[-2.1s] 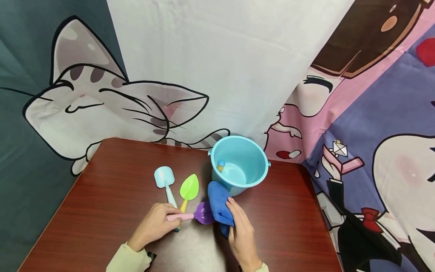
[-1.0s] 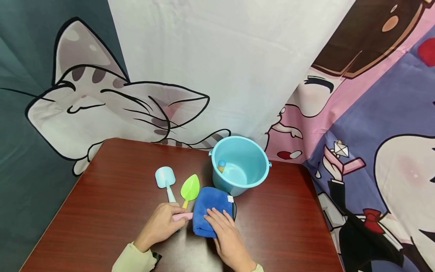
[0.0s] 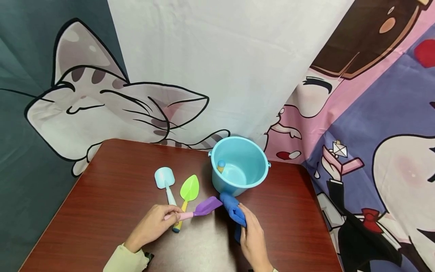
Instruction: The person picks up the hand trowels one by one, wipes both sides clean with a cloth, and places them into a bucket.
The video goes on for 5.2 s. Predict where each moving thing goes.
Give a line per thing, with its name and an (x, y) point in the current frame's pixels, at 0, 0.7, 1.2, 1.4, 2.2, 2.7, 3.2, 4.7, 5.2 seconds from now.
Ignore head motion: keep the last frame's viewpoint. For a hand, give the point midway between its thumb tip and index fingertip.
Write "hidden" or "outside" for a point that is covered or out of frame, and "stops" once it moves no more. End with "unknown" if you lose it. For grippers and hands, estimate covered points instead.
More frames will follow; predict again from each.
purple trowel with pink handle: (194, 214) (193, 213) (193, 214) (193, 213) (188, 218) (183, 218) (194, 215) stops
folded blue cloth: (234, 212) (232, 212) (229, 209) (229, 208) (207, 214) (206, 215) (215, 210) (212, 211) (220, 207)
right hand: (240, 215) (240, 214) (236, 212) (237, 211) (211, 223) (203, 230) (214, 222) (211, 224) (223, 217)

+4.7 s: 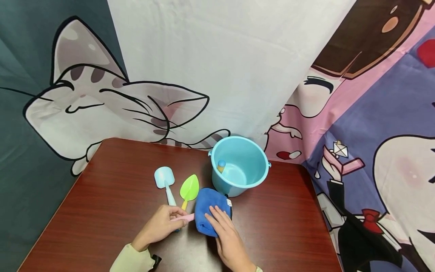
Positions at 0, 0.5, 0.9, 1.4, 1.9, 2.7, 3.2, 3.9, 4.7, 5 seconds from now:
purple trowel with pink handle: (192, 217) (193, 216) (189, 212) (188, 195) (218, 170) (226, 153) (224, 160) (221, 157) (218, 156) (218, 156)
folded blue cloth: (212, 212) (220, 207) (229, 212) stops
left hand: (187, 222) (183, 222) (177, 216) (174, 198) (206, 171) (221, 152) (221, 158) (223, 156) (176, 168) (163, 182)
right hand: (211, 224) (223, 218) (234, 216) (237, 216) (235, 217) (234, 218) (233, 217) stops

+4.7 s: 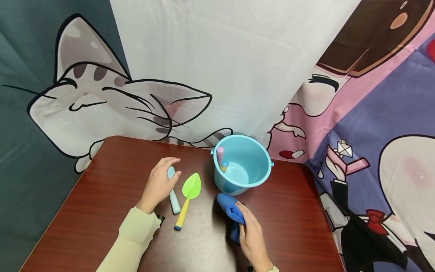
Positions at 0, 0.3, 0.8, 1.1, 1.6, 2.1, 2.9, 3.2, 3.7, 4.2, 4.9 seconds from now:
light blue trowel: (172, 193) (172, 193) (172, 193) (172, 193) (171, 188) (169, 189) (168, 187) (174, 190) (184, 199) (193, 206) (198, 212)
folded blue cloth: (232, 212) (232, 211) (233, 212) (232, 212) (233, 212) (234, 212) (234, 211) (234, 211) (232, 209) (227, 207) (218, 205)
left hand: (179, 166) (165, 181) (160, 197) (169, 199) (172, 199) (171, 200) (166, 199) (169, 203) (173, 211) (178, 213) (187, 214)
right hand: (238, 213) (238, 213) (239, 213) (239, 214) (239, 213) (240, 213) (240, 212) (240, 212) (238, 210) (234, 209) (224, 212)

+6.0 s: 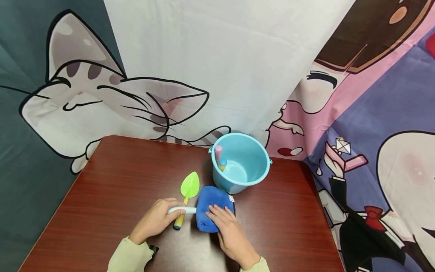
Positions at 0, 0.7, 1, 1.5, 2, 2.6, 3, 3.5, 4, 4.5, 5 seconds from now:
folded blue cloth: (215, 209) (222, 207) (226, 207) (217, 204) (210, 210) (214, 208) (219, 207) (229, 207) (234, 208) (223, 204) (208, 212)
right hand: (213, 223) (228, 217) (235, 212) (226, 212) (206, 224) (211, 224) (220, 220) (237, 214) (242, 210) (234, 214) (206, 226)

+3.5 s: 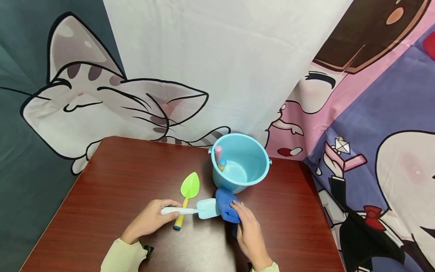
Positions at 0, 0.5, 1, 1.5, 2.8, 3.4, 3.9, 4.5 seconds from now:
light blue trowel: (192, 211) (192, 210) (193, 209) (186, 215) (194, 209) (194, 210) (190, 210) (192, 197)
folded blue cloth: (229, 207) (233, 207) (223, 203) (207, 211) (218, 206) (214, 208) (224, 207) (233, 211)
left hand: (180, 212) (179, 215) (181, 214) (185, 216) (180, 218) (183, 218) (176, 217) (175, 199)
right hand: (236, 214) (242, 210) (233, 214) (205, 226) (227, 213) (214, 222) (230, 216) (240, 215)

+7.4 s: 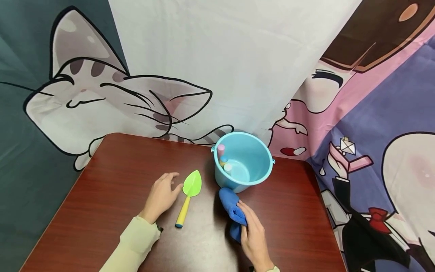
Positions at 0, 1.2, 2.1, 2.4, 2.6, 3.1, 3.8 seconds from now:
green trowel with yellow handle: (188, 197) (189, 196) (187, 193) (191, 195) (195, 200) (202, 214) (195, 216)
folded blue cloth: (233, 209) (234, 208) (233, 207) (230, 205) (229, 202) (221, 201) (214, 211)
left hand: (180, 180) (183, 210) (180, 206) (181, 206) (182, 208) (190, 217) (192, 217)
right hand: (241, 213) (241, 212) (240, 209) (238, 208) (237, 207) (229, 207) (210, 223)

